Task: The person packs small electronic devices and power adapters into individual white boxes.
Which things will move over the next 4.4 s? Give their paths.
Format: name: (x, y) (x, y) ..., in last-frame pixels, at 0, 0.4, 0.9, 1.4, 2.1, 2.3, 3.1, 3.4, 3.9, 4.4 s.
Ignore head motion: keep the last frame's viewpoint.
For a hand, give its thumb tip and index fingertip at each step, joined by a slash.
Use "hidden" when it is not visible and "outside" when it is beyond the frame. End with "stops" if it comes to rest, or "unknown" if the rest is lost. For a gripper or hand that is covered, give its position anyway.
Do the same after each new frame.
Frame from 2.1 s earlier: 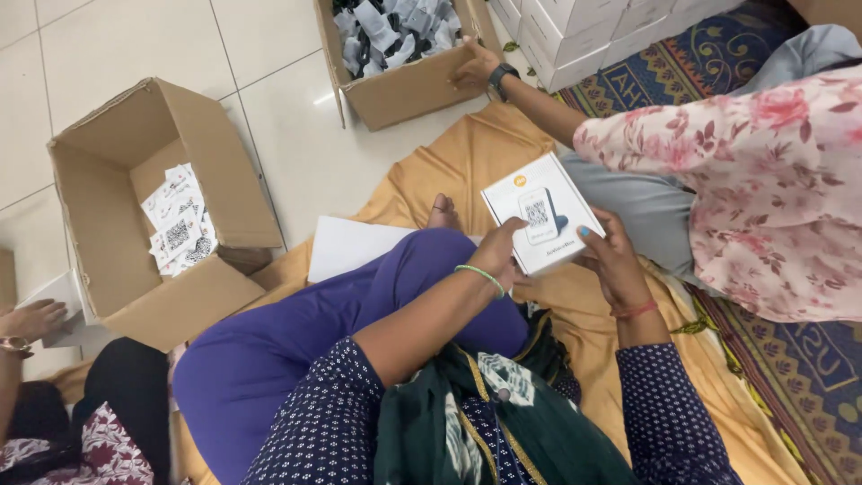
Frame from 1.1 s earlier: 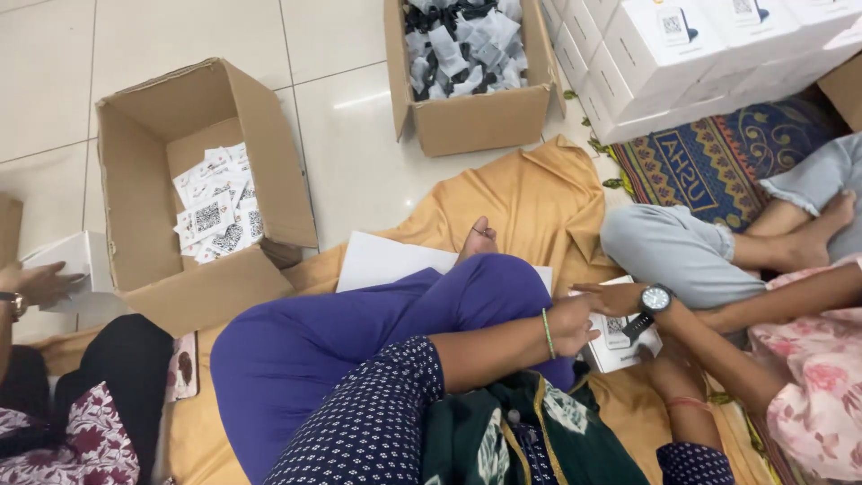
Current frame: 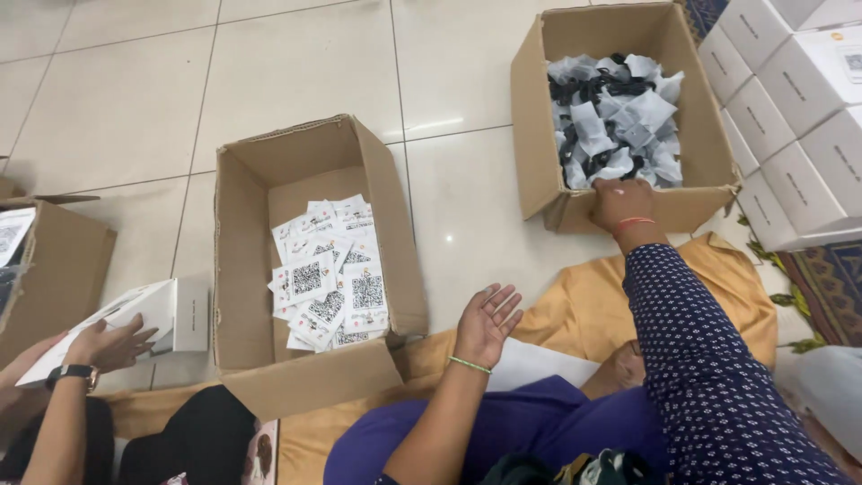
cardboard carton of black cables: (620, 119) (615, 118) (625, 129) (637, 140) stops
left hand: (486, 291)/(499, 286) (490, 297)/(502, 291) (574, 63)/(583, 44) (556, 122)/(550, 95) (562, 143)/(558, 101) (591, 134)/(592, 83) (587, 64)/(590, 80) (593, 137)/(575, 144) (584, 156)/(566, 142) (580, 160)/(567, 142)
right hand: (588, 209)/(595, 182) (580, 217)/(592, 202) (590, 235)/(600, 228) (594, 244)/(600, 238) (600, 245)/(607, 238) stops

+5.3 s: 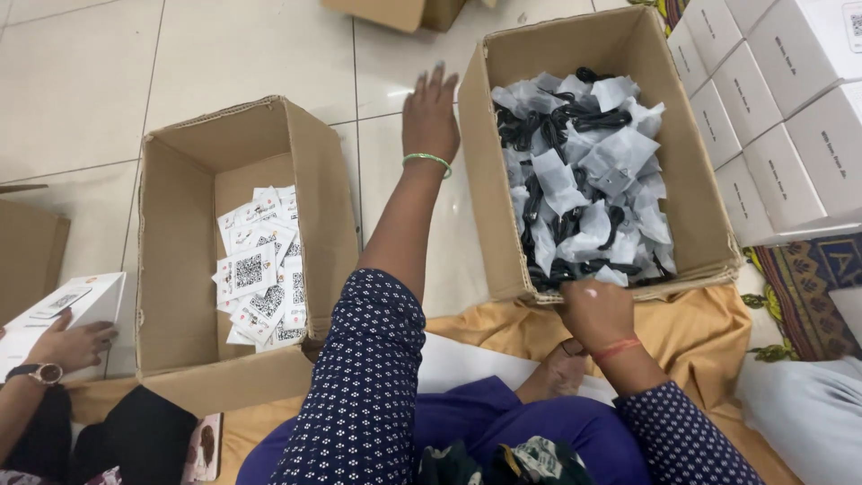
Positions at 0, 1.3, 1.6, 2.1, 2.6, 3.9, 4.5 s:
cardboard carton of wrapped adapters: (401, 11) (360, 80) (391, 83) (522, 125) (585, 169) (619, 187) (599, 193)
left hand: (448, 112)/(456, 78) (396, 143)/(380, 139) (458, 156)/(443, 154) (482, 233)/(482, 178) (580, 315)/(593, 276) (548, 300)/(550, 274) (442, 292)/(432, 274)

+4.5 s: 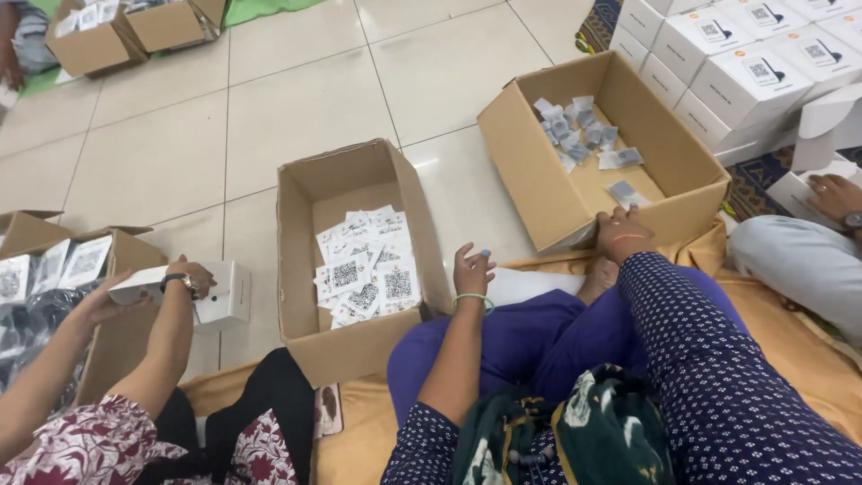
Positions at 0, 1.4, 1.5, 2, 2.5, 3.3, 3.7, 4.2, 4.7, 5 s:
cardboard carton of wrapped adapters: (606, 155) (584, 151) (592, 154) (599, 151) (588, 148) (594, 161) stops
white product box with QR picture: (195, 291) (195, 291) (195, 291) (195, 291) (195, 291) (195, 291) (195, 291) outside (270, 476) (354, 324)
left hand: (488, 253)/(475, 244) (432, 260)/(402, 261) (419, 260)/(390, 266) (429, 258)/(398, 263) (439, 254)/(401, 256) (403, 238)/(361, 230) (289, 420)/(237, 445) outside outside (343, 338)/(310, 314)
right hand: (602, 234)/(600, 215) (522, 208)/(502, 194) (529, 208)/(511, 191) (540, 206)/(528, 186) (481, 238)/(474, 221) (463, 250)/(457, 234) (383, 310)/(373, 298) outside/(329, 456) (292, 446)/(297, 419) (400, 296)/(388, 252)

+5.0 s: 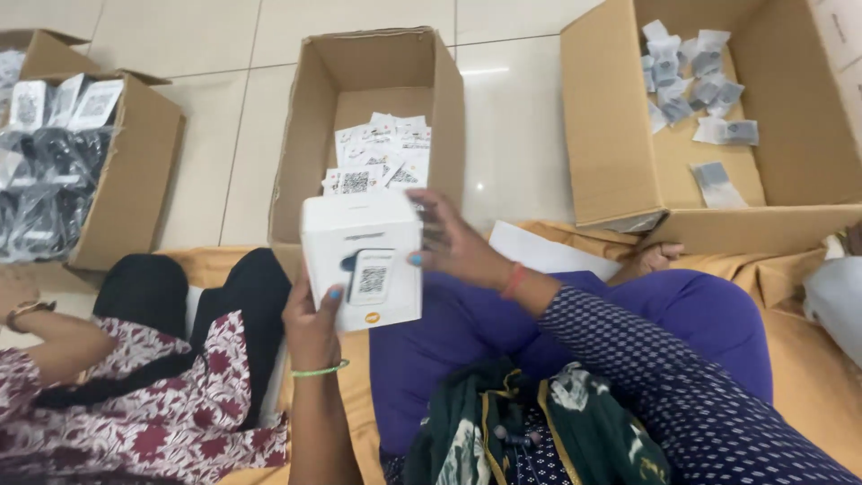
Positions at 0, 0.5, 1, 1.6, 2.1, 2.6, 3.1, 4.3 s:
white product box with QR picture: (364, 260) (533, 140) (507, 188) (504, 209) (521, 197) (524, 192) (518, 191) (513, 185)
left hand: (345, 287)/(314, 251) (477, 162)/(462, 157) (482, 181)/(465, 182) (480, 191)/(459, 192) (484, 217)/(507, 193) (494, 212)/(506, 184) (498, 210)/(494, 168) (503, 197)/(498, 171)
right hand: (414, 259)/(411, 199) (585, 153)/(573, 148) (539, 200)/(532, 214) (556, 212)/(552, 210) (566, 201)/(547, 213) (525, 227)/(524, 222) (529, 237)/(507, 206) (498, 211)/(504, 192)

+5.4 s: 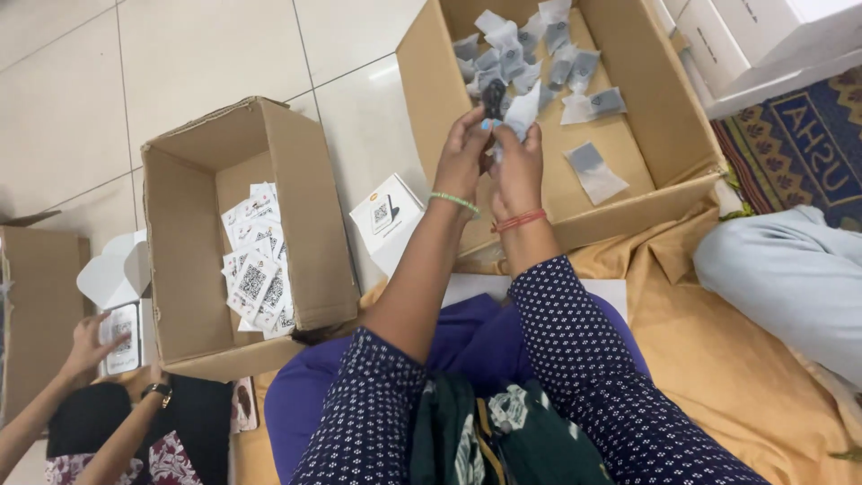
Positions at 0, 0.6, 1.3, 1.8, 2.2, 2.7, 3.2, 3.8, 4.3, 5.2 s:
white product box with QR picture: (389, 220) (389, 220) (397, 238) (390, 240) (386, 242) (386, 242) (386, 241) (396, 234) (400, 239) (398, 228)
coiled black cable: (494, 98) (575, 125) stops
power adapter in translucent sleeve: (520, 115) (537, 141) stops
left hand: (484, 130)/(481, 111) (446, 135)/(437, 111) (415, 257)/(376, 235) (364, 243)/(356, 236) (367, 247)/(361, 237) (369, 249)/(365, 241) (377, 250)/(370, 241) (382, 245)/(374, 237) (383, 245)/(381, 234) (397, 246)/(388, 243)
right hand: (495, 127)/(505, 117) (496, 119)/(517, 105) (445, 253)/(424, 214) (430, 204)/(432, 206) (428, 205)/(433, 215) (419, 198)/(420, 196) (415, 193)/(419, 189) (426, 195)/(434, 183) (429, 227)/(433, 206) (425, 247)/(430, 221)

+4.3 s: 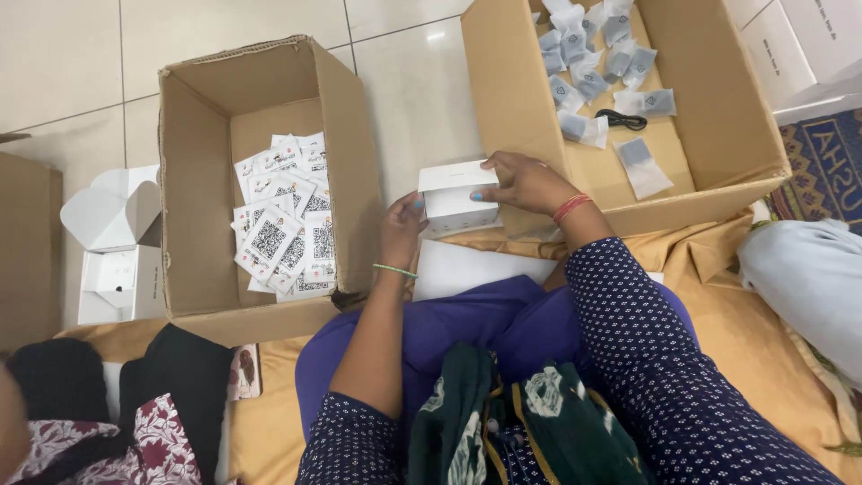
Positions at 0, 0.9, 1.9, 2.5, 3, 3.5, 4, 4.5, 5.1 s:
white product box with QR picture: (458, 197) (441, 190) (851, 385) (788, 379) (802, 388) (802, 388) hidden hidden hidden
left hand: (423, 205)/(418, 195) (428, 211)/(415, 209) (775, 325)/(767, 336) (746, 339)/(728, 345) (668, 180)/(660, 175) (405, 210)/(417, 202) (424, 212)/(434, 211) (419, 206)/(424, 204) (423, 195)/(416, 187)
right hand: (484, 191)/(490, 171) (459, 216)/(465, 192) outside (794, 380)/(807, 357) (749, 339)/(765, 317) (566, 120)/(589, 75) (532, 121)/(540, 108) (503, 141)/(503, 127) (478, 164)/(488, 142)

